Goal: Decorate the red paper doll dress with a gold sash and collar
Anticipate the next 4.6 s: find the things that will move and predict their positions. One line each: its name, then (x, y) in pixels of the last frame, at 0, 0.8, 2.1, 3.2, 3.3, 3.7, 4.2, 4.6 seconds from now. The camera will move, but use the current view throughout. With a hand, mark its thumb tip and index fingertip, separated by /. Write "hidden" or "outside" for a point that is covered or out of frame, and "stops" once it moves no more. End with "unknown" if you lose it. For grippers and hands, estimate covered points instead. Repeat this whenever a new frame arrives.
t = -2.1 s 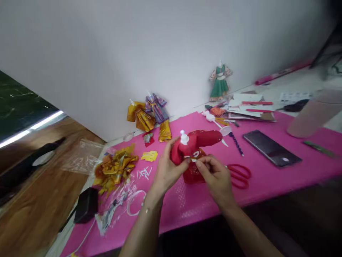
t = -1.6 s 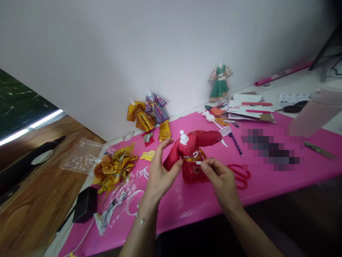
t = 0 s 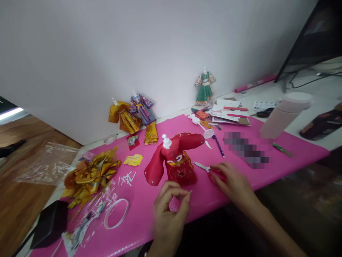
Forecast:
red-handled scissors: (213, 172) (224, 180) (220, 217) (215, 171) stops
small white piece of tape: (191, 191) (189, 190) (187, 192) (198, 195) (198, 196) (196, 195) (192, 182) (181, 170)
left hand: (188, 194)/(189, 198) (189, 194)/(187, 196) (187, 194)/(184, 197) (198, 197)/(195, 202) (198, 197)/(194, 201) (196, 198)/(193, 202) (153, 192)/(152, 194) (167, 169)/(158, 148)
right hand: (210, 174)/(208, 169) (234, 189)/(227, 176) (219, 227)/(212, 205) (207, 191)/(210, 199) (207, 191)/(210, 199) (199, 195)/(204, 203) (196, 180)/(199, 187) (185, 169)/(186, 174)

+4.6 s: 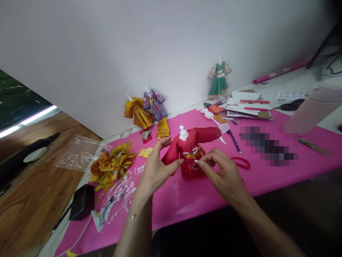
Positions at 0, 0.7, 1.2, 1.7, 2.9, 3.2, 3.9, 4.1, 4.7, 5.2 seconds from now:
red paper doll dress on white mannequin: (190, 152) (191, 151) (192, 151) (192, 152) (192, 150) (190, 148) (199, 198) (198, 197) (196, 195) (196, 191)
small white piece of tape: (196, 161) (193, 156) (193, 156) (193, 155) (193, 153) (194, 164) (197, 194) hidden hidden hidden
left hand: (182, 159)/(173, 140) (190, 152)/(185, 147) (189, 152)/(186, 146) (189, 152)/(186, 147) (190, 151)/(188, 139) (188, 149)/(185, 140) (196, 192)/(195, 182) (196, 191)/(194, 181) (194, 188)/(192, 181) (197, 184)/(193, 179)
right hand: (201, 161)/(201, 165) (198, 156)/(198, 161) (197, 155)/(198, 160) (198, 154)/(198, 159) (196, 151)/(197, 146) (193, 148)/(194, 146) (196, 193)/(200, 194) (195, 191)/(199, 192) (193, 186)/(199, 191) (194, 183)/(199, 188)

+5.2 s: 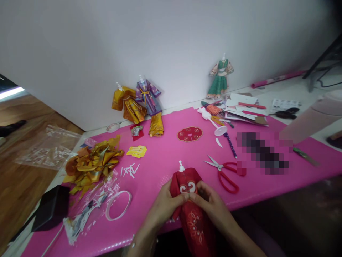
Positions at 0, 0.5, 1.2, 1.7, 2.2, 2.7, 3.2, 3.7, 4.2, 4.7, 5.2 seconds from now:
red paper doll dress on white mannequin: (190, 200) (193, 208) (192, 212) (191, 212) (188, 217) (188, 220) (190, 216) (191, 214) stops
gold sash strip: hidden hidden (190, 208) (188, 210) (185, 216) (185, 220) (186, 216) (188, 212) (189, 208) stops
left hand: (193, 195)/(188, 186) (193, 206)/(190, 190) (195, 210)/(191, 190) (188, 203)/(188, 192) (184, 212)/(185, 196) (188, 220)/(186, 198) (192, 213)/(185, 190) (193, 211)/(190, 190) (193, 217)/(189, 186) stops
right hand: (190, 193)/(194, 197) (191, 202)/(195, 206) (191, 208)/(195, 208) (189, 208)/(193, 208) (187, 214)/(192, 212) (186, 217)/(192, 215) (187, 212)/(194, 211) (188, 209)/(196, 207) (191, 211)/(195, 207) (191, 212)/(196, 208) (191, 214)/(196, 208)

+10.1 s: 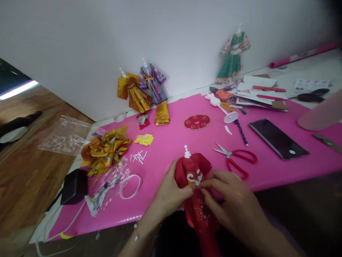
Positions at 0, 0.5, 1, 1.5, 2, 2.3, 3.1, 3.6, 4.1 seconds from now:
red paper doll dress on white mannequin: (197, 191) (200, 191) (200, 191) (200, 191) (198, 191) (199, 192) (181, 190) (176, 191) (166, 203)
small white piece of tape: (198, 183) (202, 183) (203, 184) (203, 183) (202, 183) (202, 183) (211, 167) hidden hidden
gold sash strip: (193, 184) (198, 182) (198, 182) (199, 183) (197, 183) (198, 183) (182, 186) (178, 189) hidden
left hand: (195, 185)/(190, 162) (199, 184)/(194, 159) (200, 185)/(195, 159) (200, 186)/(195, 159) (197, 185)/(192, 160) (198, 186)/(193, 160) (180, 190)/(175, 166) (176, 194)/(172, 171) (170, 202)/(165, 169)
right hand: (206, 188)/(200, 190) (207, 186)/(205, 193) (208, 186)/(206, 193) (211, 188)/(210, 194) (207, 186)/(205, 192) (208, 187)/(208, 193) (212, 170)/(217, 174) (123, 165)/(123, 166) (119, 166)/(122, 161)

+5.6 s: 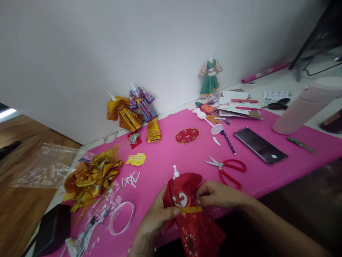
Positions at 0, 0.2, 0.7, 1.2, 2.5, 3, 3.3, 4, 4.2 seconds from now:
red paper doll dress on white mannequin: (187, 211) (187, 211) (185, 209) (186, 210) (180, 208) (172, 184) (172, 178) (173, 187) (172, 193)
gold sash strip: (191, 209) (191, 210) (191, 208) (187, 208) (182, 208) (176, 184) (177, 179) (177, 198) (177, 203)
left hand: (183, 212)/(184, 185) (183, 213)/(185, 188) (179, 213)/(183, 188) (180, 213)/(183, 188) (175, 212)/(176, 184) (173, 181)/(170, 153) (171, 176)/(166, 153) (170, 193)/(165, 167) (171, 200)/(165, 170)
right hand: (199, 205)/(203, 211) (200, 203)/(197, 206) (196, 197)/(200, 199) (199, 195)/(195, 197) (194, 191)/(187, 185) (188, 157)/(185, 160) (184, 170)/(181, 174) (185, 201)/(187, 205) (189, 205)/(192, 213)

